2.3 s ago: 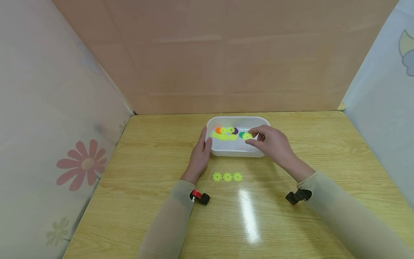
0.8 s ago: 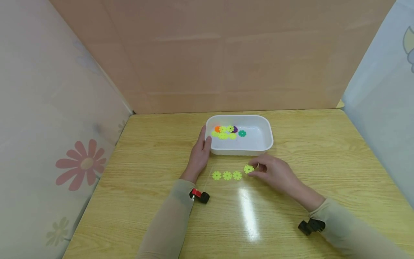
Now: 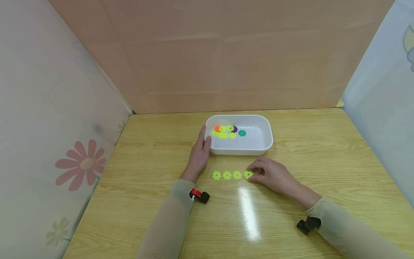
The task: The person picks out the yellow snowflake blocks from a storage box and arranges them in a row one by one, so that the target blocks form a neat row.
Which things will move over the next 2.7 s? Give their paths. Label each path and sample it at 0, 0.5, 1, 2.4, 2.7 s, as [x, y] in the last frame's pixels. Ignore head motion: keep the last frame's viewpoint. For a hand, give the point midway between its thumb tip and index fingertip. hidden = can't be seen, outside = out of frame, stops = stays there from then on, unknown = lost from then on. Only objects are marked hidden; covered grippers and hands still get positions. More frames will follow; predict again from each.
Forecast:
right hand: [252, 176] [252, 176] [252, 175] [238, 133] [237, 135]

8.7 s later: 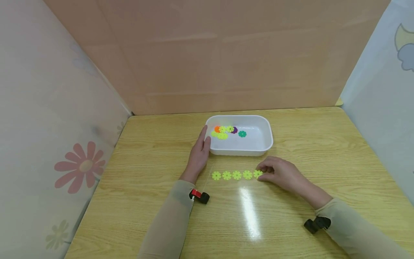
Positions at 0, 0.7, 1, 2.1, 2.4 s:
right hand: [262, 176] [262, 167] [259, 153] [234, 128] [233, 129]

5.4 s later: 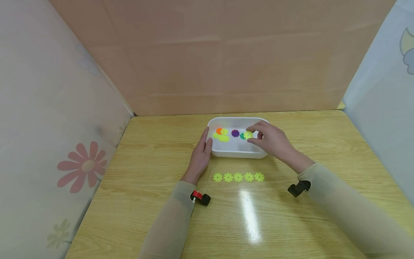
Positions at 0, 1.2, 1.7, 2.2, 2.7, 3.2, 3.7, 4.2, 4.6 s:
yellow snowflake block: [248, 135] [269, 160] [272, 171] [270, 175] [269, 176] [270, 176] [270, 176] [270, 176] hidden
right hand: [251, 137] [274, 163] [276, 174] [274, 178] [273, 178] [273, 168] [254, 144] [237, 133] [230, 133]

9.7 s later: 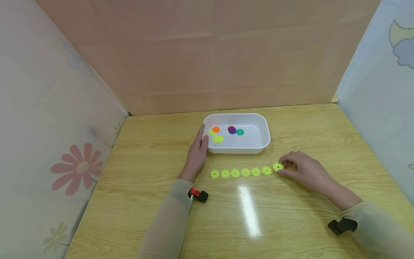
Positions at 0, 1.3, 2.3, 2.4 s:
right hand: [284, 170] [280, 160] [234, 133] [231, 133]

